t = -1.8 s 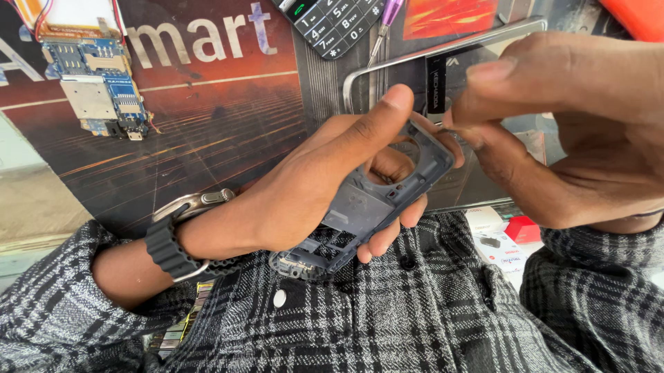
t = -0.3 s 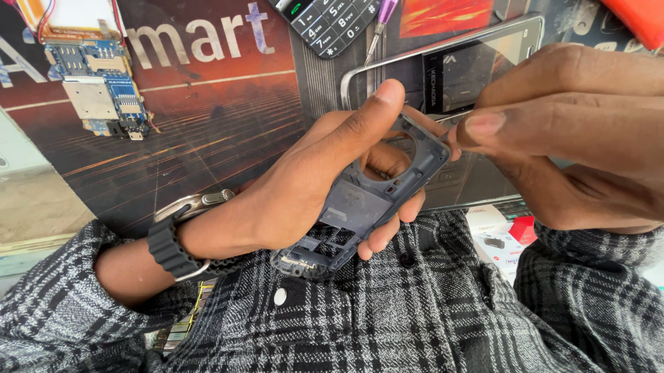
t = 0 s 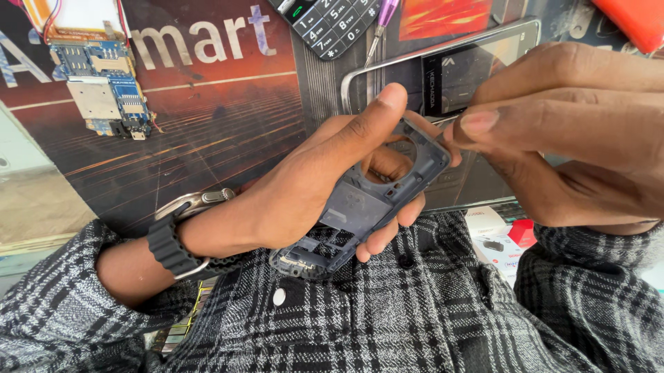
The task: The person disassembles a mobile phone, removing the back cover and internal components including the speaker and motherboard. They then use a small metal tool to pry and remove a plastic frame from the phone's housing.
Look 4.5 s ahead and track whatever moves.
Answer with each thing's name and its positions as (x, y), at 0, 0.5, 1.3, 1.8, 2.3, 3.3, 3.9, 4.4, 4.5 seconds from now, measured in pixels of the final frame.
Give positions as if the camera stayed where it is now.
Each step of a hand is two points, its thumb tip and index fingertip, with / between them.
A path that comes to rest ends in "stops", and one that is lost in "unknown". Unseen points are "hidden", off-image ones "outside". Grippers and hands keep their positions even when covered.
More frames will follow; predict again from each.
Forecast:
dark gray plastic phone housing: (363, 204) (352, 220) (348, 222) (349, 222) (349, 218) (339, 227) (336, 227) (334, 227) (329, 230)
small flat metal blade tool: (440, 133) (435, 128) (430, 146) (426, 141) (426, 135) (422, 139) (429, 142) (424, 133) (412, 138)
left hand: (383, 79)/(446, 172) (384, 95)/(396, 236) (376, 95)/(387, 236) (371, 97)/(387, 236) (367, 91)/(414, 208) (360, 105)/(377, 247) (351, 104)/(375, 246) (350, 113)/(375, 241) (351, 112)/(383, 239)
right hand: (485, 142)/(467, 113) (469, 139)/(500, 104) (474, 149)/(483, 112) (456, 147)/(459, 117) (482, 145)/(487, 130) (478, 148)/(483, 132) (475, 146)/(488, 125) (472, 137)/(476, 129) (457, 141)/(455, 134)

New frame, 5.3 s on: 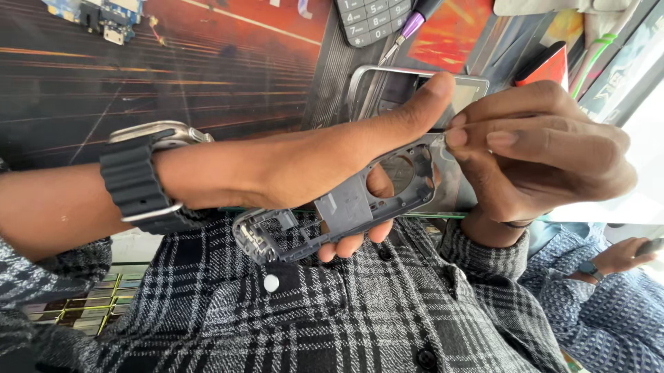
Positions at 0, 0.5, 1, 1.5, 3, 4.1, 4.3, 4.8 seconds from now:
dark gray plastic phone housing: (348, 205) (349, 222) (354, 223) (349, 212) (346, 214) (351, 213) stops
small flat metal blade tool: (438, 133) (431, 164) (469, 149) (450, 167) (463, 150) hidden hidden hidden
left hand: (425, 98)/(366, 234) (401, 119)/(413, 203) (394, 127)/(398, 222) (399, 109)/(345, 226) (390, 116)/(390, 224) (385, 112)/(444, 155) (374, 115)/(440, 141) (369, 113)/(438, 139)
right hand: (466, 136)/(509, 129) (475, 164)/(496, 133) (465, 158)/(529, 74) (478, 165)/(543, 86) (462, 150)/(528, 73) (453, 160)/(496, 106) (454, 161)/(499, 114) (434, 164)/(454, 123)

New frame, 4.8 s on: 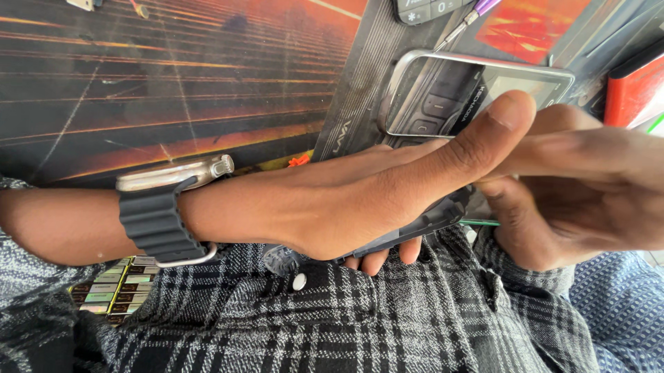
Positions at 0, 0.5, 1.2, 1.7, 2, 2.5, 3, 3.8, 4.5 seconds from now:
dark gray plastic phone housing: (388, 239) (380, 239) (376, 243) (371, 243) (373, 252) (384, 97) (457, 131) (470, 130) (451, 117)
small flat metal blade tool: hidden hidden hidden hidden hidden (600, 97) (504, 183) (580, 169) (495, 157)
left hand: (466, 142)/(486, 145) (465, 133)/(483, 153) (490, 148)/(476, 140) (475, 174)/(476, 144) (450, 232)/(476, 165) unknown
right hand: (482, 175)/(521, 134) (473, 180)/(510, 133) (478, 179)/(523, 150) (495, 169)/(519, 168) (491, 198)/(519, 202) (608, 130)/(628, 98) (513, 145)/(456, 182) (548, 150)/(581, 122) (516, 158)/(553, 137)

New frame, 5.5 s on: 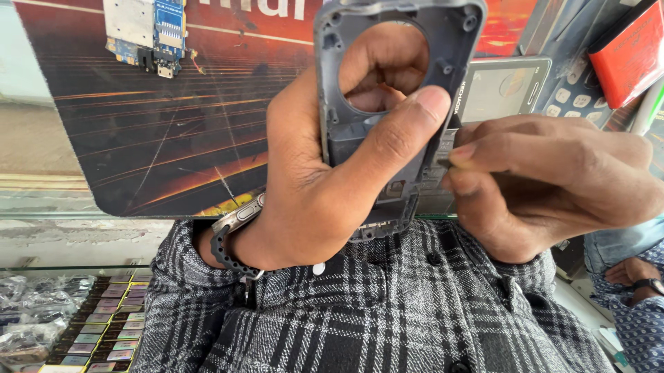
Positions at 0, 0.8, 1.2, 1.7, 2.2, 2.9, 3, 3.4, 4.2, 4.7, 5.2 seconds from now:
dark gray plastic phone housing: (386, 124) (391, 126) (400, 125) (374, 124) (386, 125) (373, 130) (375, 131) (377, 129) (372, 127) (385, 127) (410, 138)
small flat metal blade tool: (493, 174) (508, 175) (510, 164) (502, 190) (506, 177) (522, 190) (526, 194) (518, 188) (502, 176) (518, 163) (543, 153)
left hand: (424, 113)/(425, 85) (428, 112)/(429, 84) (439, 117)/(439, 83) (431, 108)/(426, 74) (426, 108)/(424, 74) (429, 110)/(379, 2) (433, 110)/(381, 1) (436, 112)/(386, 6) (433, 105)/outside (438, 113)/outside (445, 130)/(442, 25)
right hand: (452, 160)/(473, 142) (465, 164)/(491, 140) (455, 181)/(454, 139) (461, 174)/(485, 154) (468, 165)/(491, 143) (464, 183)/(475, 161) (455, 185)/(469, 168) (454, 172)/(469, 155) (465, 170)/(480, 150) (475, 160)/(483, 135) (511, 137)/(512, 110)

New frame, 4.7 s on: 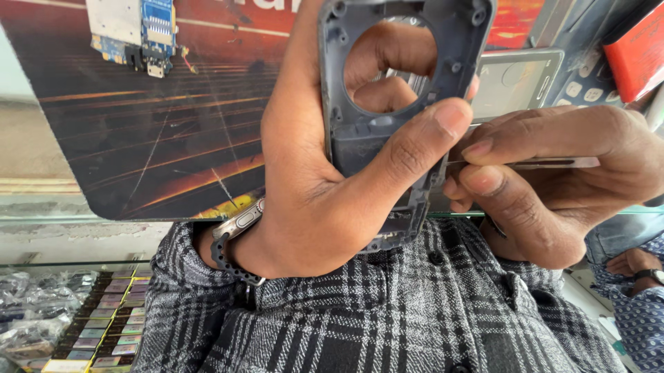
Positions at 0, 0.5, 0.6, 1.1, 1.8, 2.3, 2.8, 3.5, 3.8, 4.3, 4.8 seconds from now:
dark gray plastic phone housing: (388, 126) (415, 139) (417, 137) (423, 138) (417, 145) (427, 148) (417, 143) (425, 136) (430, 139) (422, 140) (410, 133)
small flat metal blade tool: (531, 163) (559, 151) (563, 148) (558, 145) (552, 146) (563, 142) (561, 136) (564, 152) (560, 146) (547, 151) (530, 163)
left hand: (446, 113)/outside (453, 132)/(452, 12) (456, 128)/(454, 10) (455, 130)/(446, 29) (448, 141)/(448, 45) (463, 141)/(464, 37) (447, 145)/(448, 42) (454, 131)/(443, 40) (459, 137)/(460, 50) (467, 130)/(445, 28) (463, 114)/(438, 17)
right hand: (485, 159)/(494, 133) (523, 134)/(527, 104) (528, 145)/(537, 114) (511, 142)/(511, 126) (508, 154)/(498, 141) (524, 134)/(524, 122) (533, 130)/(531, 122) (531, 162)/(532, 141) (502, 122)/(505, 106) (491, 142)/(500, 120) (491, 163)/(506, 141)

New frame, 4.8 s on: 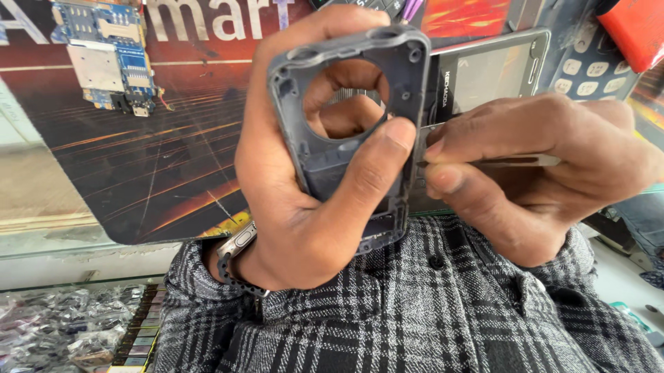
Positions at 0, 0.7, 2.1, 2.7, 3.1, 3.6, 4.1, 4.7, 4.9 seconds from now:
dark gray plastic phone housing: (351, 151) (373, 153) (370, 136) (369, 136) (368, 128) (360, 117) (339, 118) (350, 123) (353, 125)
small flat metal blade tool: (500, 161) (499, 137) (500, 150) (496, 147) (491, 150) (481, 154) (569, 144) (496, 170) (494, 166)
left hand: (399, 127)/(360, 32) (402, 161)/(403, 66) (400, 132)/(392, 75) (404, 128)/(390, 83) (395, 121)/(385, 80) (389, 115)/(376, 89) (369, 116)/(359, 97) (380, 127)/(363, 101) (381, 128)/(364, 115)
right hand: (461, 163)/(472, 140) (462, 136)/(470, 121) (464, 151)/(470, 131) (453, 149)/(469, 130) (451, 151)/(465, 134) (445, 153)/(459, 140) (489, 141)/(504, 129) (457, 162)/(462, 148) (450, 161)/(460, 150)

